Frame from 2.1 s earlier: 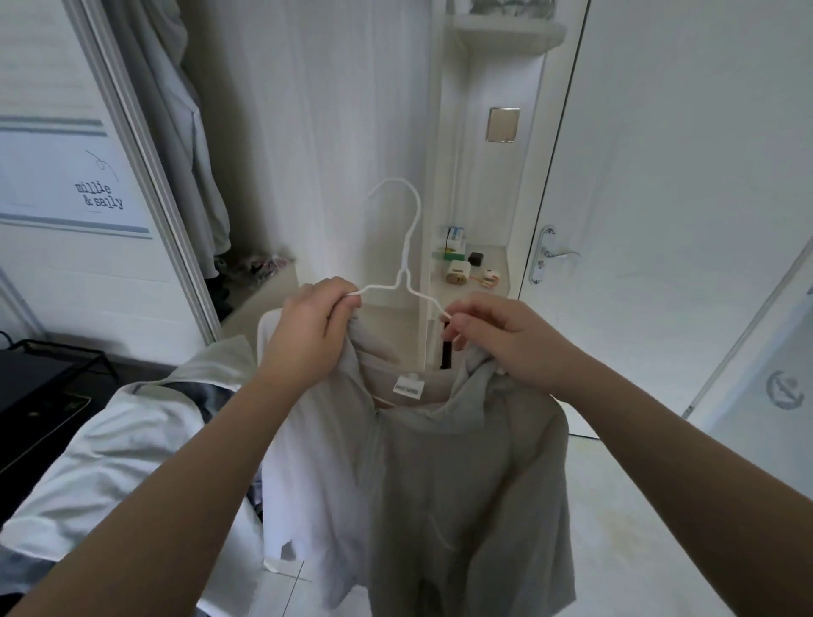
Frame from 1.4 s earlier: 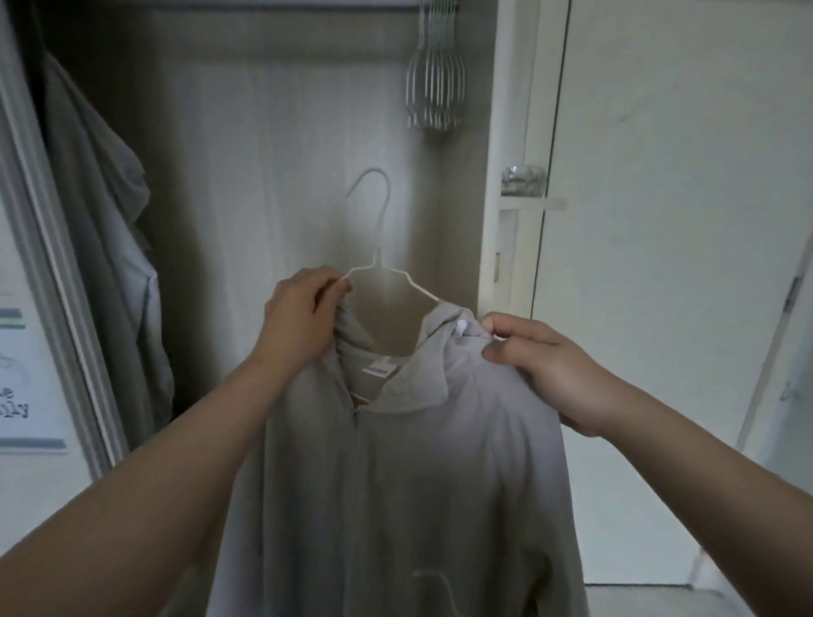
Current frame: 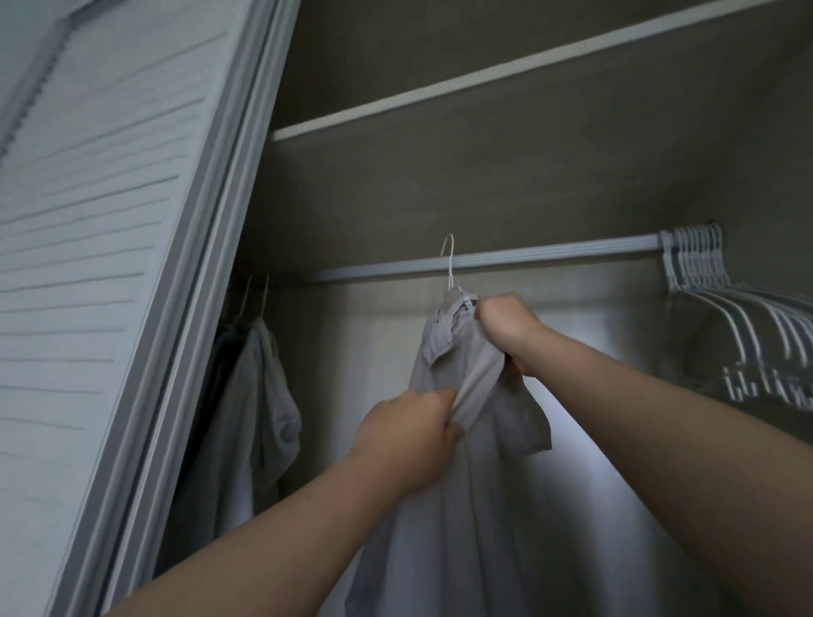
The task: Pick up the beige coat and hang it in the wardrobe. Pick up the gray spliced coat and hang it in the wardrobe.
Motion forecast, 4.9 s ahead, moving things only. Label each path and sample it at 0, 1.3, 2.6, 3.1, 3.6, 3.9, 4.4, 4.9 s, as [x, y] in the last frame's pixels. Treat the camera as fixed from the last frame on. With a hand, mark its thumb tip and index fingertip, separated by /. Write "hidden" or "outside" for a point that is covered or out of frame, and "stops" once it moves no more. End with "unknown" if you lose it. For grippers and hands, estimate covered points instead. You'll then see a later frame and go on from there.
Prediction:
beige coat: [457, 490] [281, 509] [255, 572] hidden hidden hidden hidden hidden
white wire hanger: [451, 286] [323, 314] [235, 313] hidden hidden hidden hidden hidden
left hand: [461, 419]/[444, 412] [268, 413]/[269, 415] outside unknown
right hand: [486, 310]/[480, 318] [321, 348]/[318, 349] outside unknown

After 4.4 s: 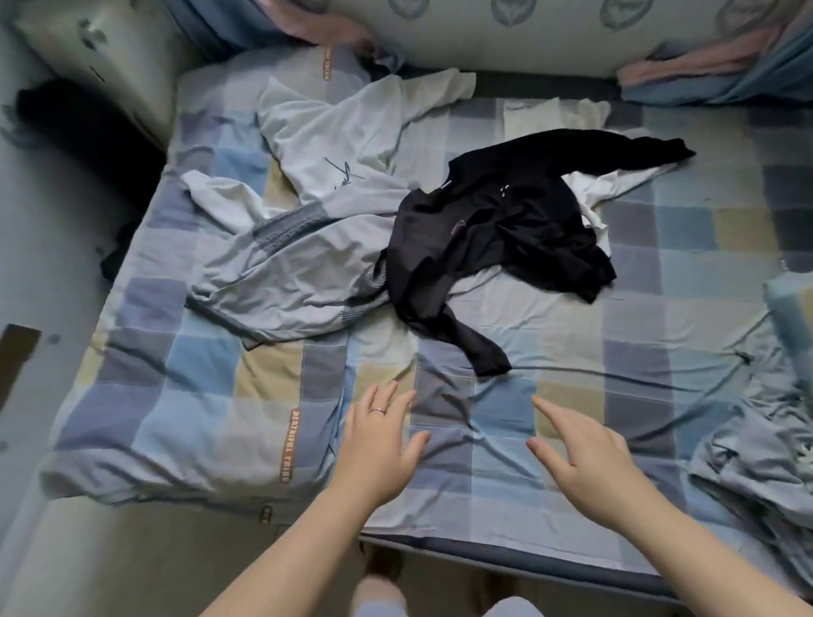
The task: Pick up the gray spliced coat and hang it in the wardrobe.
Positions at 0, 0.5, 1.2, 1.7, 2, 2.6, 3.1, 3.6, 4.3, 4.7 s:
gray spliced coat: [305, 267] [305, 267] [292, 298] [309, 341] [446, 405] [767, 433] outside outside outside [777, 485]
left hand: [427, 427]/[412, 387] [322, 348]/[319, 315] [307, 378]/[304, 388] [286, 399]/[301, 369] [324, 332]/[321, 345] outside outside outside outside outside
right hand: [531, 436]/[533, 393] [386, 351]/[391, 326] [342, 383]/[338, 370] [380, 361]/[388, 371] [537, 313]/[525, 353] outside outside outside outside [793, 559]/[769, 505]

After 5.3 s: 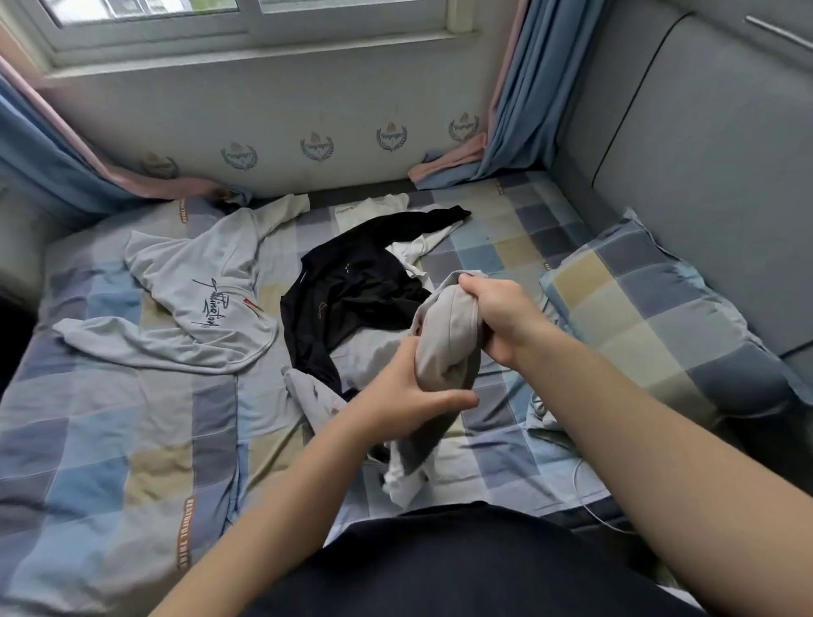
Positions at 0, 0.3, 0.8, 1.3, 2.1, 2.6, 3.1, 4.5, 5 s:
gray spliced coat: [432, 375] [408, 378] [388, 401] [370, 420] [402, 341] [372, 241] [430, 310] [455, 365] [442, 375]
left hand: [475, 397]/[453, 350] [382, 327]/[398, 321] [399, 315]/[403, 343] [385, 307]/[399, 343] [365, 229]/[385, 220] outside [420, 161]/[404, 170] [469, 387]/[447, 340] [416, 317]/[429, 329]
right hand: [457, 280]/[448, 291] [466, 288]/[463, 280] [412, 371]/[413, 337] [400, 382]/[404, 353] [418, 243]/[445, 242] [481, 249]/[483, 261] [446, 104]/[439, 118] [465, 221]/[450, 239] [477, 276]/[464, 277]

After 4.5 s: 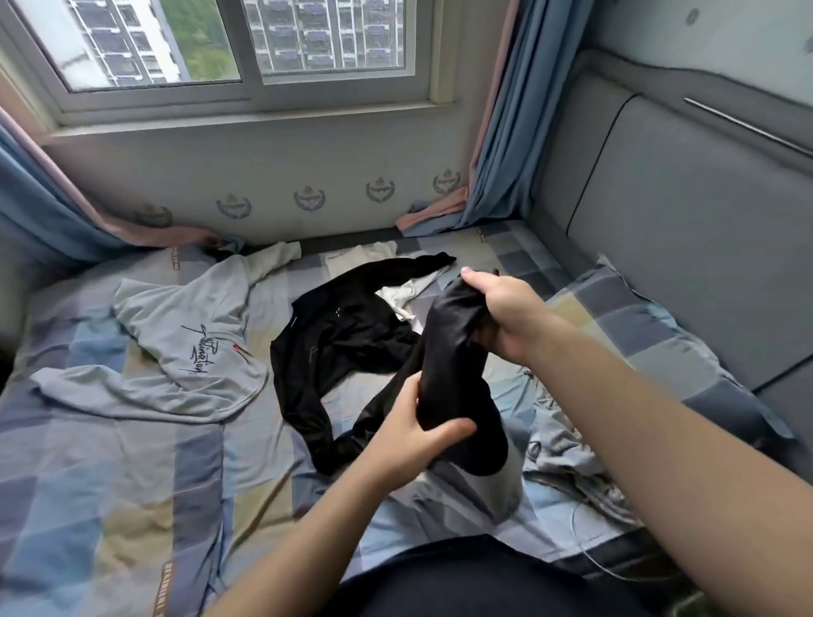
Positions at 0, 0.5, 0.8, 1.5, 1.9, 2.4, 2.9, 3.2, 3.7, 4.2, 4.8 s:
gray spliced coat: [457, 407] [444, 417] [433, 410] [464, 382] [439, 415] [496, 423] [483, 456] [456, 474] [461, 471] [493, 474] [403, 506]
left hand: [472, 428]/[448, 383] [418, 361]/[430, 372] [412, 333]/[414, 352] [433, 371]/[433, 391] [418, 329]/[432, 342] [473, 392]/[465, 397] [438, 363]/[443, 368] [431, 369]/[436, 370] [427, 386]/[433, 389] [484, 426]/[466, 413] [319, 429]/[337, 430]
right hand: [462, 273]/[450, 289] [475, 322]/[462, 323] [430, 419]/[440, 393] [502, 267]/[492, 261] [434, 437]/[437, 411] [502, 354]/[493, 347] [540, 360]/[546, 350] [453, 433]/[460, 439] [506, 452]/[490, 441] [475, 388]/[494, 401] [501, 533]/[492, 520]

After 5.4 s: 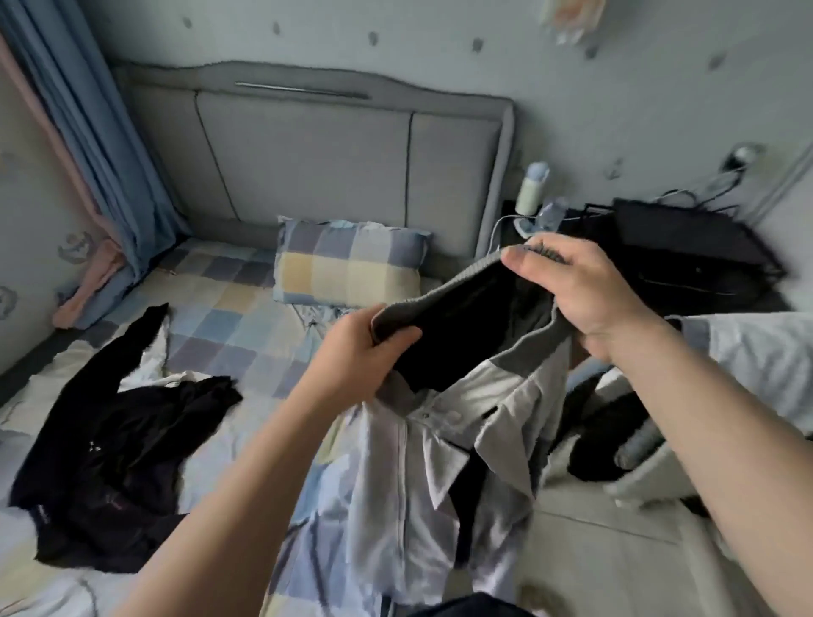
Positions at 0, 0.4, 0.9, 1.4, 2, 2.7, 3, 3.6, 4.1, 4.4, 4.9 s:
gray spliced coat: [451, 433] outside outside outside hidden hidden hidden hidden hidden hidden hidden
left hand: [415, 329]/[413, 330] [773, 277]/[752, 304] outside unknown
right hand: [501, 248]/[513, 274] outside outside unknown

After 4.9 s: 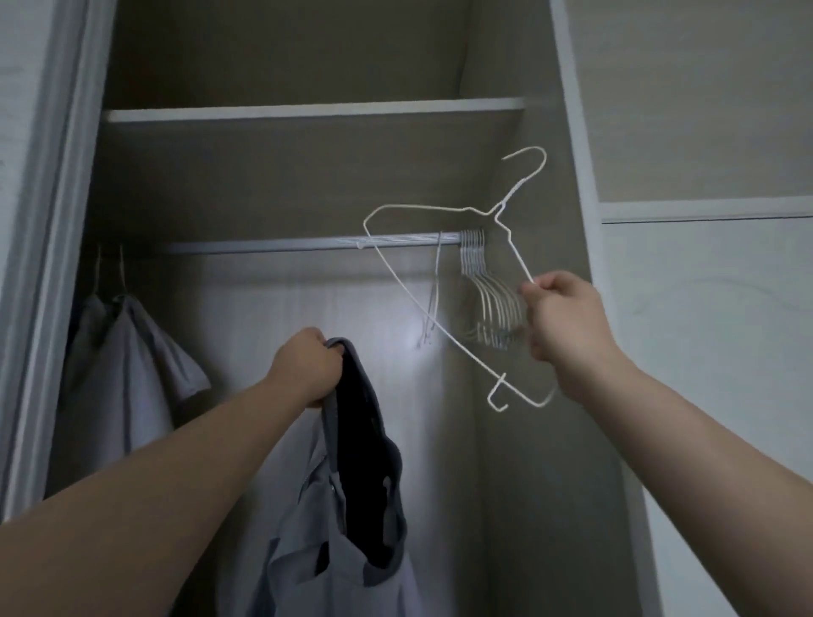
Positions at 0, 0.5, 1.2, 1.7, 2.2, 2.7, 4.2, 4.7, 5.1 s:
gray spliced coat: [349, 502] outside hidden hidden hidden hidden hidden hidden hidden
white wire hanger: [476, 261] [797, 209] hidden hidden hidden hidden hidden hidden hidden
left hand: [336, 342]/[326, 357] [389, 392]/[378, 413] outside unknown
right hand: [526, 286]/[526, 295] [664, 288]/[670, 293] unknown

